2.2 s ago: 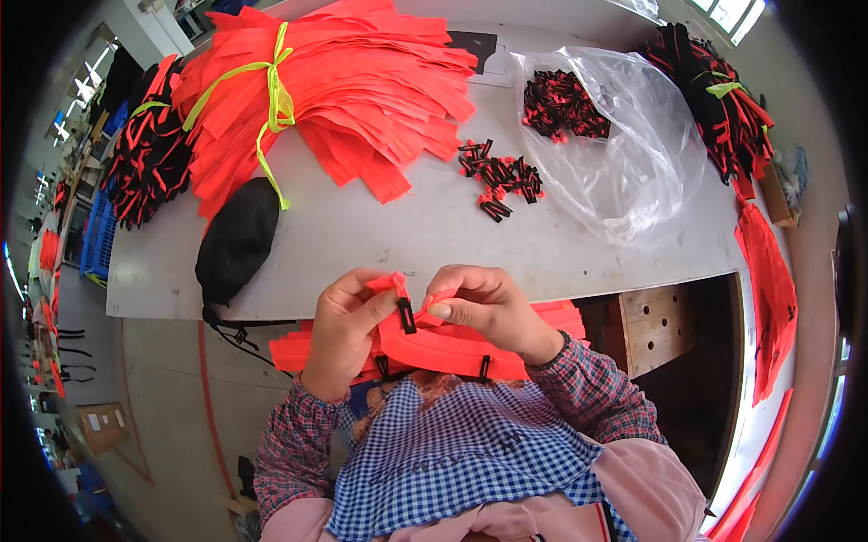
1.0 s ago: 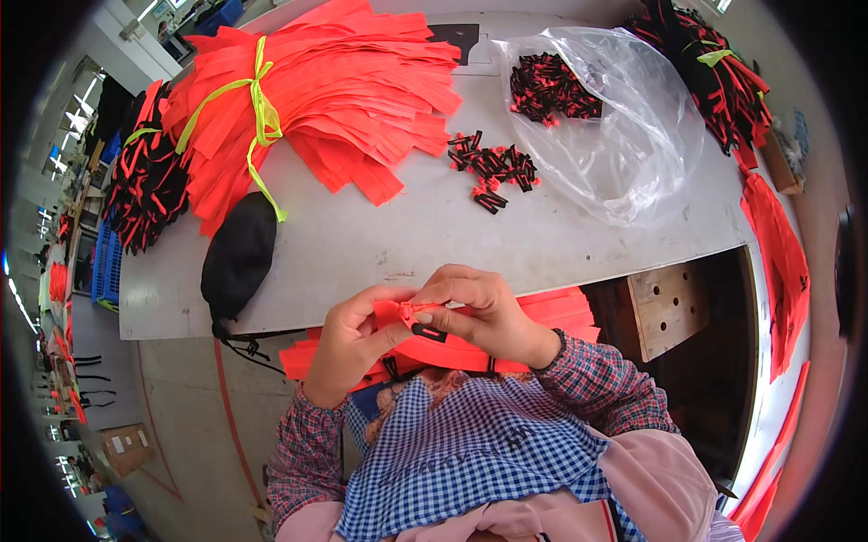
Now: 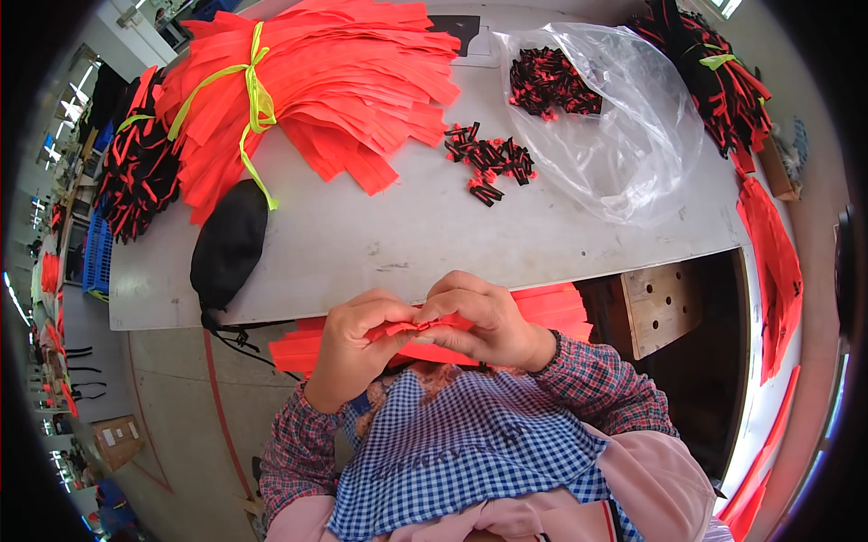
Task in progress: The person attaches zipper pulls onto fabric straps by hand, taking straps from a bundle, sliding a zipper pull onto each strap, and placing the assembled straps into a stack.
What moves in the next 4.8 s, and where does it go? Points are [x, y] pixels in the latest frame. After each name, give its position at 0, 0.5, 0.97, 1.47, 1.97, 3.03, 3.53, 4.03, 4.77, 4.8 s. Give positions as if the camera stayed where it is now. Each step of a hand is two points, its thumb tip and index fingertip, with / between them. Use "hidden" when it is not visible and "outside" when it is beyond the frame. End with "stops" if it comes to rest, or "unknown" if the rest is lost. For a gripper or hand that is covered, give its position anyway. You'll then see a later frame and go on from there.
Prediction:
red zipper strap: [431, 347] [439, 346] [422, 343] [516, 186] [440, 330] stops
black zipper pull: [423, 327] [423, 341] [427, 322] [436, 323] [409, 337] stops
left hand: [415, 331]/[419, 315] [423, 326]/[424, 309] [413, 306]/[414, 286] [421, 310]/[433, 289] [368, 326]/[368, 304] unknown
right hand: [424, 342]/[421, 320] [427, 335]/[432, 320] [411, 288]/[419, 293] unknown

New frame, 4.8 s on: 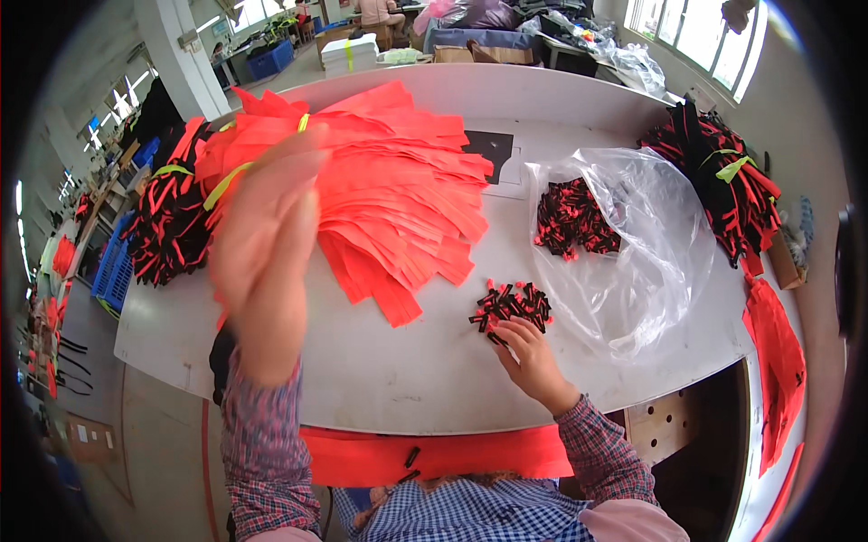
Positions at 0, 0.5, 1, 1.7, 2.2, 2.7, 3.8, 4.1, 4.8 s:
red zipper strap: hidden hidden [428, 286] [398, 511] [406, 518] [412, 514] [416, 490] [421, 481] [426, 492]
black zipper pull: hidden hidden hidden hidden hidden hidden hidden [483, 319] [469, 484]
left hand: [313, 211]/[313, 152] [373, 181]/[365, 163] [408, 288]/[403, 268] [418, 477]/[412, 452] [417, 477]/[415, 468] [414, 465]/[412, 461] [412, 455]/[407, 444] [410, 453]/[408, 440] [420, 460]/[420, 445]
right hand: [497, 349]/[498, 329] [510, 372]/[509, 357] [474, 372]/[494, 323] [432, 470]/[432, 458] [425, 479]/[428, 476] [424, 460]/[430, 474] [450, 373]/[447, 379] [483, 326]/[488, 323] [454, 468]/[453, 451]

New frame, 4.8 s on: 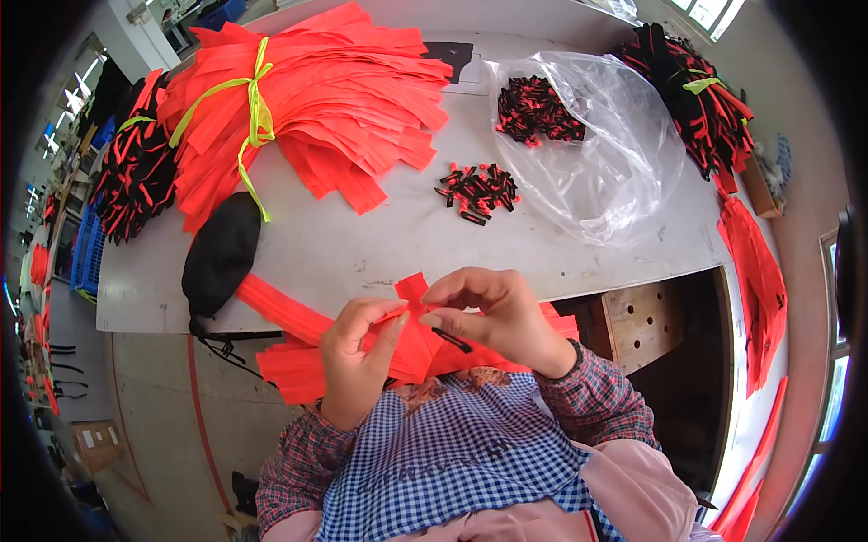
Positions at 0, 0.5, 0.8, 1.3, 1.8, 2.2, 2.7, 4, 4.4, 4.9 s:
red zipper strap: [407, 359] [408, 369] [406, 374] [395, 371] [390, 388] [389, 378] [386, 392] [385, 389] [407, 393] [418, 382]
black zipper pull: [450, 339] [437, 344] [430, 352] [412, 349] [407, 359] [414, 348] [407, 339] hidden [462, 363] [472, 370]
left hand: [397, 320]/[396, 302] [408, 333]/[407, 317] [405, 333]/[403, 317] [386, 326]/[390, 294] [386, 333]/[399, 303] [400, 334]/[401, 303] [399, 349]/[400, 330] [422, 348]/[419, 332] [435, 350]/[429, 334] [460, 347]/[460, 328]
right hand: [433, 319]/[430, 300] [420, 333]/[418, 312] [409, 331]/[404, 310] [418, 321]/[411, 321] [414, 329]/[415, 331] [416, 330]/[409, 323] [410, 358]/[405, 337] [427, 351]/[427, 341] [455, 326]/[460, 326] [496, 255]/[496, 246]

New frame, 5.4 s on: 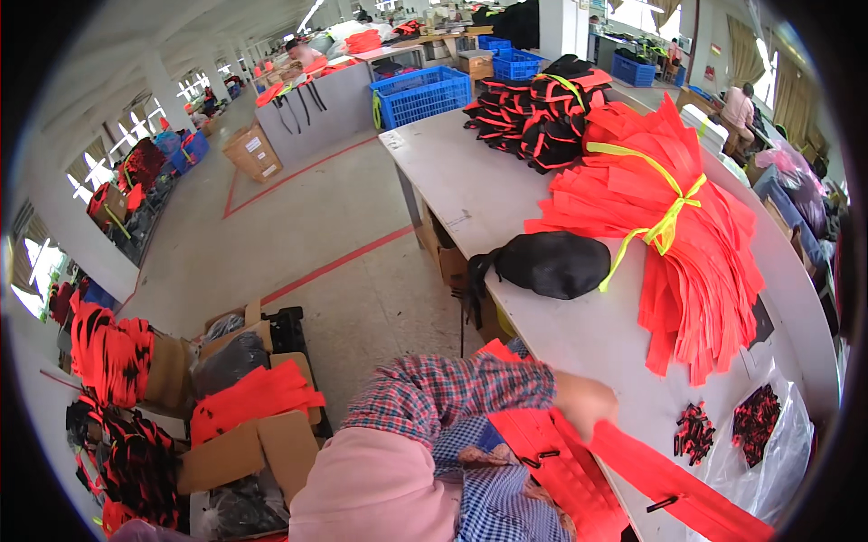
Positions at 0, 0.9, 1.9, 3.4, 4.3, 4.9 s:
red zipper strap: [658, 481] [629, 482] [610, 481] [613, 497] stops
black zipper pull: [662, 504] hidden [619, 485] stops
left hand: [586, 443]/[603, 432] [636, 447]/[660, 419] [610, 384]/[616, 374] [630, 448]/[639, 440] [619, 450]/[631, 445] [634, 439]/[637, 437]

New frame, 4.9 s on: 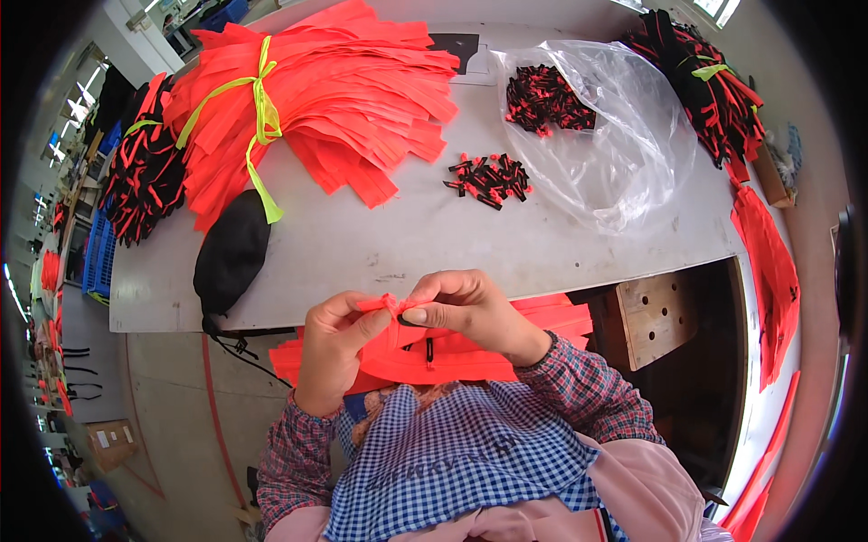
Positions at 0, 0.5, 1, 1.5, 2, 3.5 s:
red zipper strap: [441, 360] [439, 362] [433, 365] [426, 368] [414, 364] [418, 359]
black zipper pull: [407, 318] [395, 348] [422, 340] [404, 348] [403, 364] [432, 341]
left hand: [382, 310]/[386, 302] [380, 320]/[392, 294] [401, 341]/[401, 293] [392, 354]/[401, 330] [400, 365]/[405, 348] [418, 330]/[427, 325]
right hand: [416, 315]/[406, 311] [403, 321]/[402, 326] [411, 323]/[405, 321] [413, 363]/[407, 341] [412, 378]/[402, 353] [432, 324]/[430, 337]

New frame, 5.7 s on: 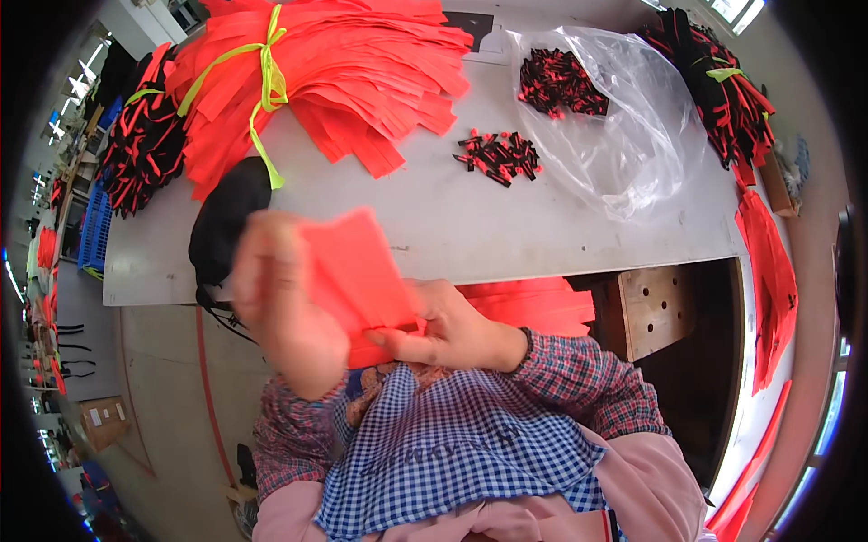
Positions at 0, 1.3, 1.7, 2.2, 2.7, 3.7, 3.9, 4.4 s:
red zipper strap: [364, 291] [453, 325] [442, 320] stops
red zipper strap: hidden hidden hidden hidden hidden [316, 59] [313, 60] [338, 50]
small pile of zipper pulls: [499, 156] [499, 156] [499, 156] [483, 167] [491, 176] stops
left hand: [270, 237]/[293, 228] [338, 343]/[338, 319] [381, 332]/[388, 301] [375, 317]/[380, 288] [427, 261]/[434, 223] [304, 64]/[291, 62] [302, 66]/[286, 63] [332, 63]/[322, 64]
right hand: [386, 343]/[377, 330] [564, 314]/[552, 313] [514, 234]/[514, 213] [471, 210]/[463, 174] [485, 227]/[478, 203] [523, 218]/[518, 205] [511, 223]/[507, 207] [488, 238]/[482, 224]

